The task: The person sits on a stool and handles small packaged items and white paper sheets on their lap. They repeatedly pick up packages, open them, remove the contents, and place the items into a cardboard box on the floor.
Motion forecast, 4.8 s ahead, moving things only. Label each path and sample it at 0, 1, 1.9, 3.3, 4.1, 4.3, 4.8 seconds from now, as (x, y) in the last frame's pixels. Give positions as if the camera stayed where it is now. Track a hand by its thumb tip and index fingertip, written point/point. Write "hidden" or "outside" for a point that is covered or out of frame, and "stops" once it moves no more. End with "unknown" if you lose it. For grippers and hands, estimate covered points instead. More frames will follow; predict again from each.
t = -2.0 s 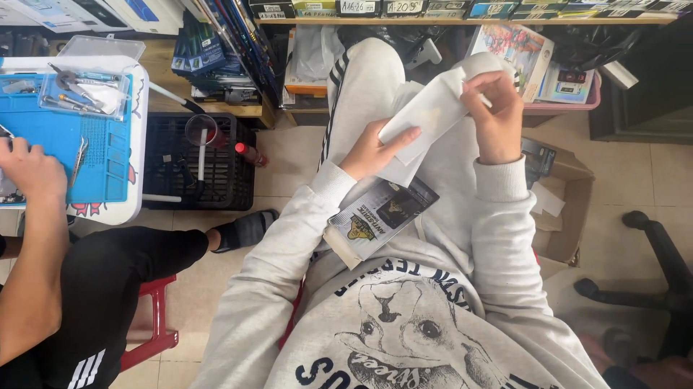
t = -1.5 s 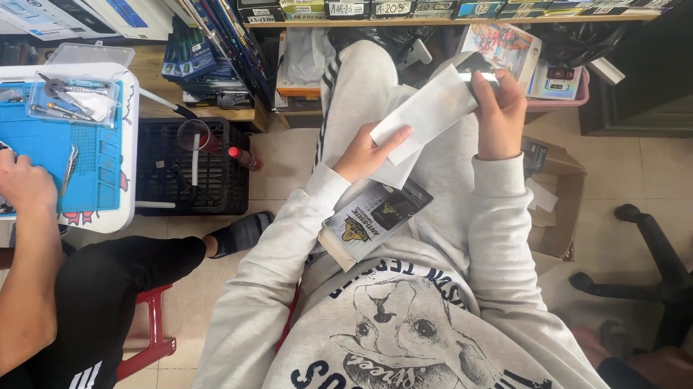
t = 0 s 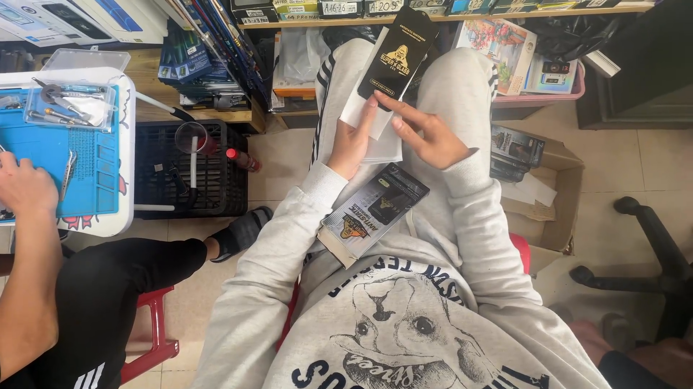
white protective sleeve: (363, 103) (371, 105) (375, 108) (372, 106) (371, 105) (376, 110) (375, 110)
black screen protector with gold logo: (398, 56) (411, 67) (420, 76) (415, 74) (414, 73) (422, 81) (422, 81)
left hand: (377, 105)/(381, 96) (383, 107)/(391, 109) (389, 115)/(391, 127) (387, 111)/(390, 111) (384, 110)/(388, 117) (389, 114)/(390, 132) (389, 113)/(383, 134)
right hand: (395, 117)/(378, 95) (390, 122)/(378, 94) (418, 100)/(396, 83) (447, 79)/(452, 48) (444, 83)/(434, 58) (458, 75)/(469, 40) (415, 103)/(395, 88)

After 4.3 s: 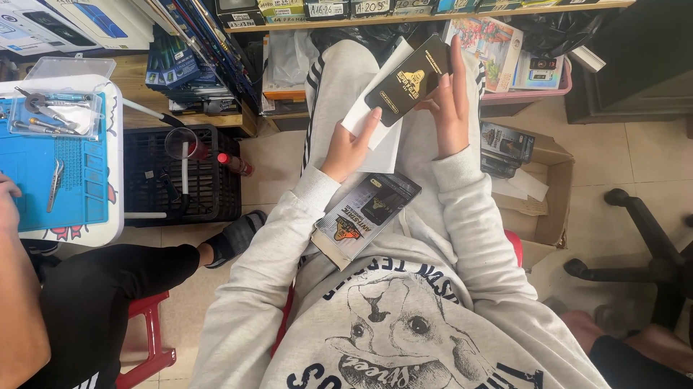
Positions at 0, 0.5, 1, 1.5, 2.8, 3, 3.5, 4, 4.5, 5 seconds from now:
white protective sleeve: (365, 111) (364, 111) (366, 109) (364, 108) (387, 145) (387, 147) (386, 147) (384, 150) (380, 140) (381, 138)
stack of white sleeves: (382, 155) (381, 155) (381, 154) (383, 151) (377, 95) (374, 95) (375, 95) (375, 96) (364, 87) (366, 84)
black screen protector with gold logo: (409, 81) (410, 81) (409, 81) (408, 80) (464, 69) (454, 67) (448, 69) (417, 96) (393, 94) hidden
left hand: (378, 115)/(380, 132) (378, 114)/(373, 135) (378, 113)/(379, 129) (378, 112)/(381, 119) (389, 123)/(396, 117) (391, 125)/(398, 120) (390, 125)/(396, 129) (390, 125)/(401, 120) (381, 112)/(391, 108) (382, 110)/(389, 105)
right hand: (444, 75)/(455, 39) (403, 104)/(383, 89) (400, 103)/(404, 65) (432, 72)/(458, 39) (470, 61)/(475, 64) (465, 63)/(472, 45) (453, 67)/(460, 54) (418, 83)/(445, 48) (399, 100)/(395, 83) (389, 116)/(388, 101)

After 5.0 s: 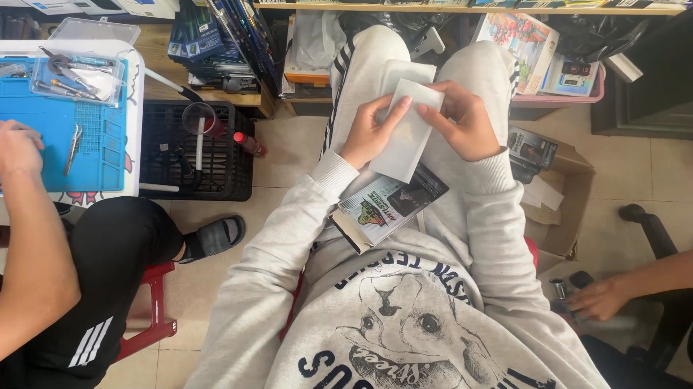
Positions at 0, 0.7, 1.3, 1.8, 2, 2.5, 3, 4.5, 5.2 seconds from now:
white protective sleeve: (407, 131) (420, 114) (432, 77) (441, 81) (440, 82) (405, 75) (381, 67) (369, 62) (378, 61)
stack of white sleeves: (398, 73) (393, 82) (397, 131) (399, 144) (399, 146) (394, 141) (388, 134) (383, 119) (389, 125)
screen protector retail box: (390, 204) (390, 204) (390, 204) (390, 204) (390, 204) (390, 204) (382, 208) (453, 116) (462, 106)
left hand: (412, 102)/(419, 97) (411, 104)/(418, 111) (413, 102)/(418, 106) (419, 109)/(421, 115) (414, 111)/(421, 108) (397, 93)/(404, 92) (386, 87)/(392, 102) (381, 86)/(380, 109) (388, 89)/(390, 111)
right hand: (418, 109)/(418, 93) (437, 87)/(442, 80) (454, 77)/(456, 66) (456, 77)/(453, 79) (457, 74)/(452, 78) (409, 168)/(421, 134) (386, 248)/(350, 195) (410, 131)/(448, 73) (411, 118)/(452, 55)

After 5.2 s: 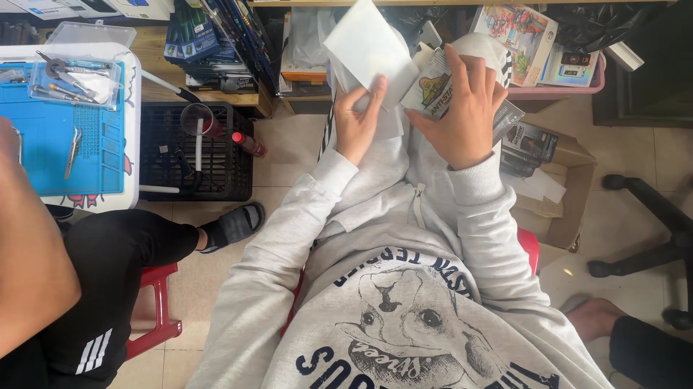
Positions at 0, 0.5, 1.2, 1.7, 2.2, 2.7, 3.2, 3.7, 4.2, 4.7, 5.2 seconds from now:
white protective sleeve: (371, 54) (376, 51) (386, 55) (383, 55) (380, 55) (376, 62) (365, 64) (356, 59) (375, 65) (382, 66) (434, 96)
stack of white sleeves: (384, 119) (353, 81) (385, 128) (384, 130) (385, 129) (382, 128) (378, 124) (367, 122) (385, 124) (392, 125) (410, 144)
screen protector retail box: (457, 97) (454, 101) (458, 99) (455, 99) (455, 94) (453, 94) (477, 64) (529, 162) (551, 204) stops
left hand: (383, 83)/(386, 104) (386, 81)/(385, 105) (398, 89)/(384, 113) (398, 89)/(393, 112) (394, 89)/(395, 100) (383, 84)/(389, 87) (363, 75)/(370, 73) (356, 75)/(342, 104) (377, 74)/(380, 81) (387, 78)/(391, 86) (435, 113)/(436, 110)
right hand: (407, 111)/(447, 46) (404, 120)/(436, 55) (409, 120)/(439, 53) (406, 119)/(435, 54) (405, 112)/(443, 47) (402, 111)/(441, 45) (438, 91)/(497, 24) (595, 93)/(625, 86) (576, 194)/(592, 209) (594, 220)/(564, 214) (475, 100)/(467, 89)

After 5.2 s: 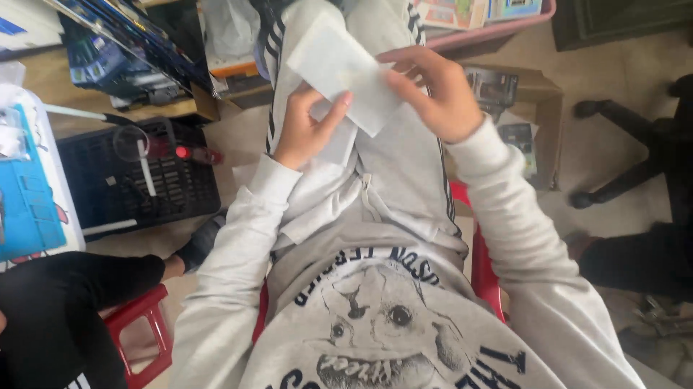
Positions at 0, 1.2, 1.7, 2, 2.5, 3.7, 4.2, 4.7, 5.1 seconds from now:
white protective sleeve: (344, 78) (484, 155) (461, 166) hidden hidden hidden hidden hidden hidden
stack of white sleeves: (334, 135) (335, 102) (317, 93) (316, 91) (325, 96) (347, 118) (357, 118) (356, 121) (353, 125)
left hand: (350, 96)/(354, 91) (335, 80)/(351, 102) (324, 82)/(314, 55) (326, 85)/(258, 39) (332, 67)/(328, 65) (347, 107)/(363, 102) (362, 119)/(380, 118) (366, 130)/(383, 126) (357, 120)/(374, 131)
right hand: (389, 73)/(380, 61) (481, 162)/(482, 168) (520, 63)/(520, 59) (349, 95)/(350, 88) (340, 118)/(345, 110) (380, 78)/(385, 76) (393, 81)/(392, 88) (394, 81)/(392, 82) (415, 56)/(415, 65)

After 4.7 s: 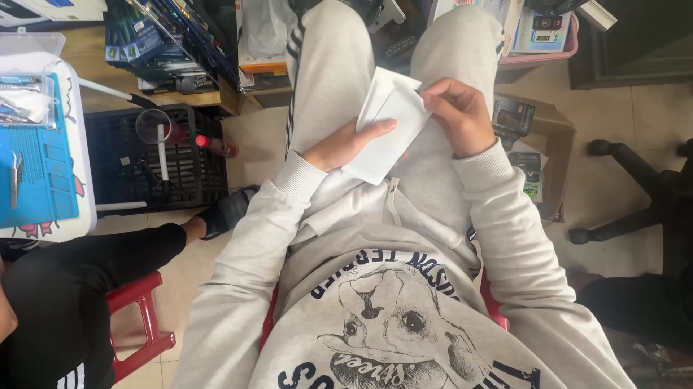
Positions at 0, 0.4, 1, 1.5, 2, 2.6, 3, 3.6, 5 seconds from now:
stack of white sleeves: (386, 126) (384, 129) (373, 125) (371, 123) (357, 115) (366, 120) stops
black screen protector with gold logo: hidden (424, 89) (418, 99) (407, 90) (389, 78) (406, 92) (402, 87) (405, 92) (404, 93)
left hand: (400, 134)/(412, 134) (390, 125)/(402, 138) (380, 102)/(396, 111) (376, 92)/(410, 114) (360, 84)/(399, 106) (373, 91)/(405, 119) (368, 89)/(395, 110) (365, 86)/(392, 99) (369, 85)/(397, 107)
right hand: (425, 94)/(423, 95) (450, 72)/(449, 81) (451, 70)/(439, 86) (440, 81)/(444, 41) (405, 118)/(377, 97) (445, 82)/(452, 38) (404, 108)/(396, 69) (434, 84)/(437, 41) (436, 85)/(444, 42)

